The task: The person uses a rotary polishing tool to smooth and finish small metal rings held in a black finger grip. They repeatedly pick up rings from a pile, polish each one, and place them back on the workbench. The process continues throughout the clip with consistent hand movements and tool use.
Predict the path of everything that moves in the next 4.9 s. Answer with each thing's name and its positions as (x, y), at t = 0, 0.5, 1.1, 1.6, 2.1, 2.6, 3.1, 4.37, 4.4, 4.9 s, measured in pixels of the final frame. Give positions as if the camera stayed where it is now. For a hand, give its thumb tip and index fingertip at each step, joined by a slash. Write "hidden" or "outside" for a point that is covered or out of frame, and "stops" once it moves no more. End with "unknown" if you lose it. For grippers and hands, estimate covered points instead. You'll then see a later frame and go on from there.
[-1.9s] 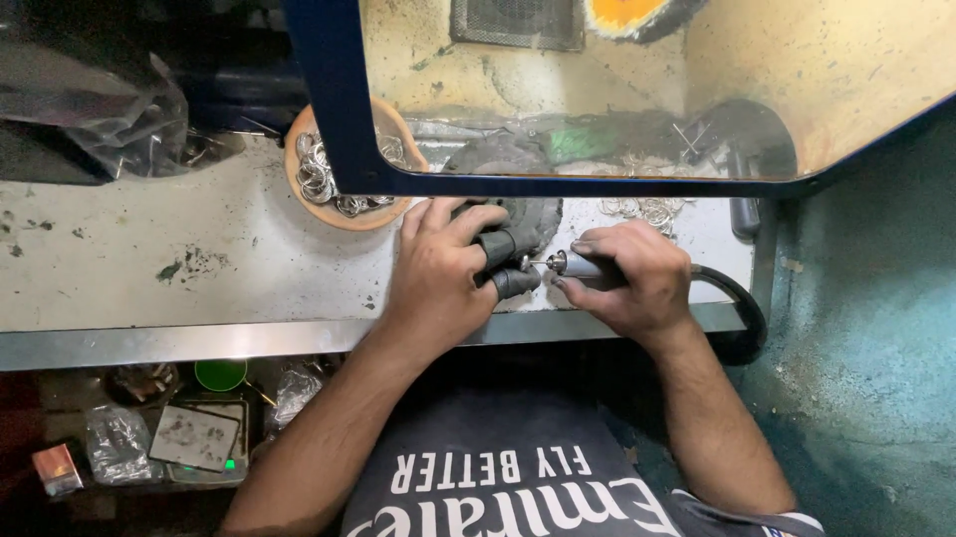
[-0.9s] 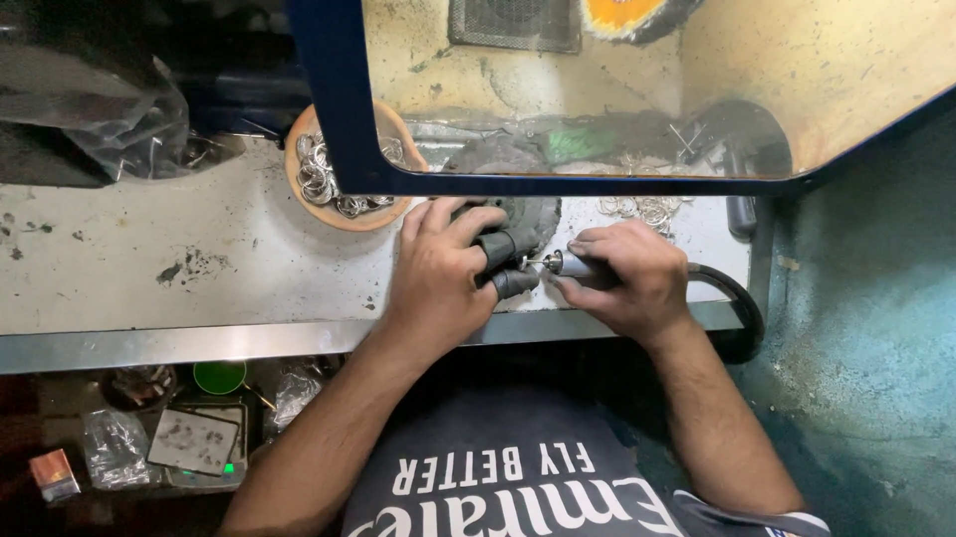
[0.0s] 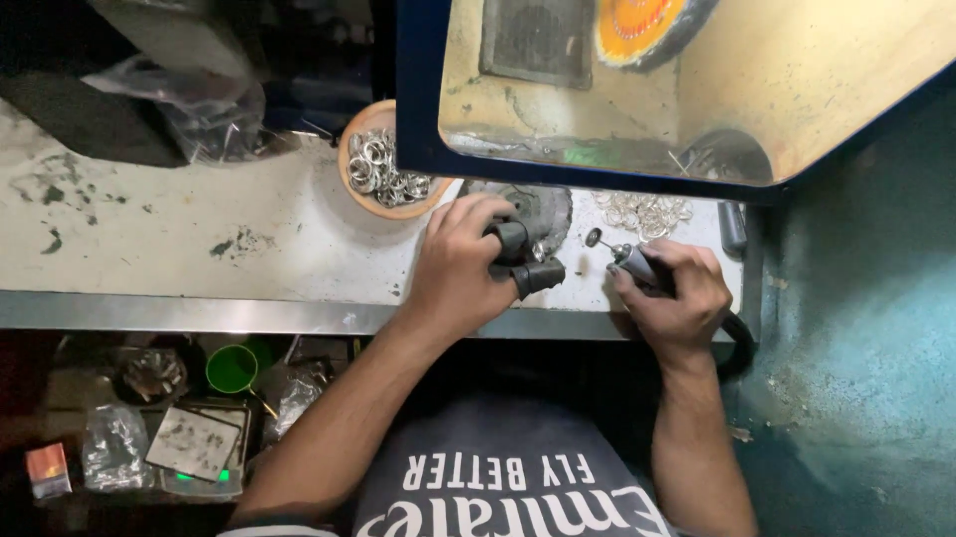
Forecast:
grey rotary polishing handpiece: (638, 265) (638, 263) (645, 266) (646, 267) (640, 270) (642, 269) (658, 268) (631, 282) (632, 282) (631, 273)
small silver ring: (538, 251) (483, 245) (503, 186) hidden hidden hidden hidden hidden hidden hidden
left hand: (542, 269)/(515, 250) (456, 254)/(488, 248) (484, 199)/(516, 211) (513, 224)/(523, 224) (411, 216)/(400, 175) (374, 237)/(334, 196) (463, 308)/(460, 282) (486, 298)/(487, 271) (489, 300)/(486, 276) (773, 450)/(811, 429)
right hand: (609, 265)/(647, 254) (616, 266)/(649, 251) (615, 265)/(652, 257) (617, 268)/(651, 258) (622, 268)/(648, 253) (624, 269)/(650, 253) (636, 273)/(665, 257) (607, 284)/(637, 263) stops

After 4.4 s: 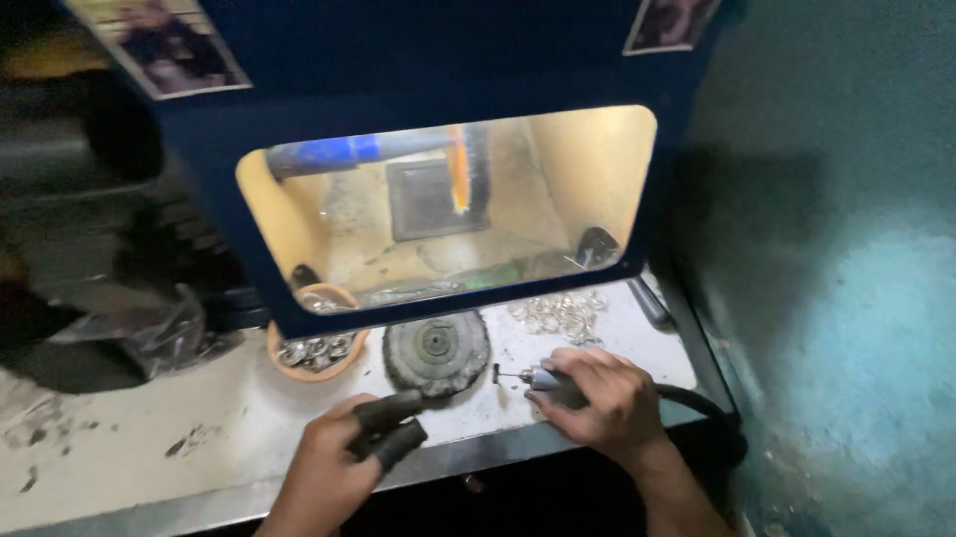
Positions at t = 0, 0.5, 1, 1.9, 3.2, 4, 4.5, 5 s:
grey rotary polishing handpiece: (554, 383) (554, 374) (553, 378) (549, 371) (569, 373) (458, 495) (443, 501) (444, 500)
bunch of thin silver rings: (559, 316) (559, 316) (559, 316) (559, 316) (559, 316) (559, 316) (559, 316) (537, 324)
left hand: (416, 437)/(412, 414) outside/(818, 501) outside (387, 455)/(408, 412) (416, 403)/(396, 357) (495, 493)/(492, 488) (491, 510)/(483, 489) (485, 509)/(477, 483)
right hand: (533, 394)/(551, 364) (537, 392)/(553, 357) (530, 384)/(549, 363) (532, 381)/(550, 356) (545, 377)/(571, 359) (454, 513)/(463, 477) (557, 352)/(575, 294) (524, 355)/(529, 291)

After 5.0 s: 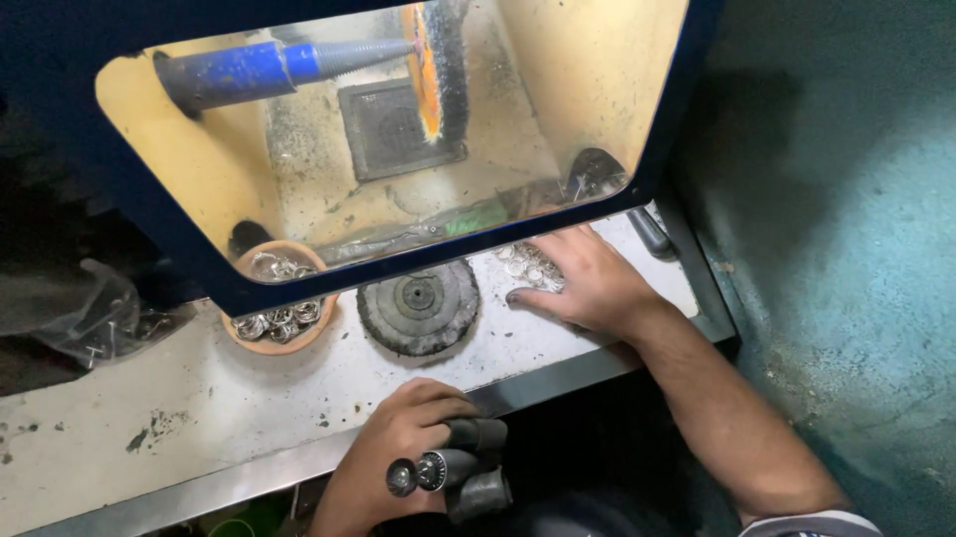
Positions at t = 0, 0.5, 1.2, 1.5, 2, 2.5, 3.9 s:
bunch of thin silver rings: (530, 265) (515, 279) (520, 278) (529, 270) (536, 273) stops
left hand: (492, 472)/(481, 445) (496, 484)/(490, 439) (498, 473)/(498, 431) (499, 471)/(506, 420) (493, 469)/(497, 425) (497, 478)/(490, 433) (470, 438)/(479, 431)
right hand: (518, 301)/(518, 229) (505, 314)/(491, 256) (492, 295)/(493, 282) (498, 289)/(493, 260) (544, 247)/(535, 242) (585, 310)/(588, 287) (598, 271)/(599, 258)

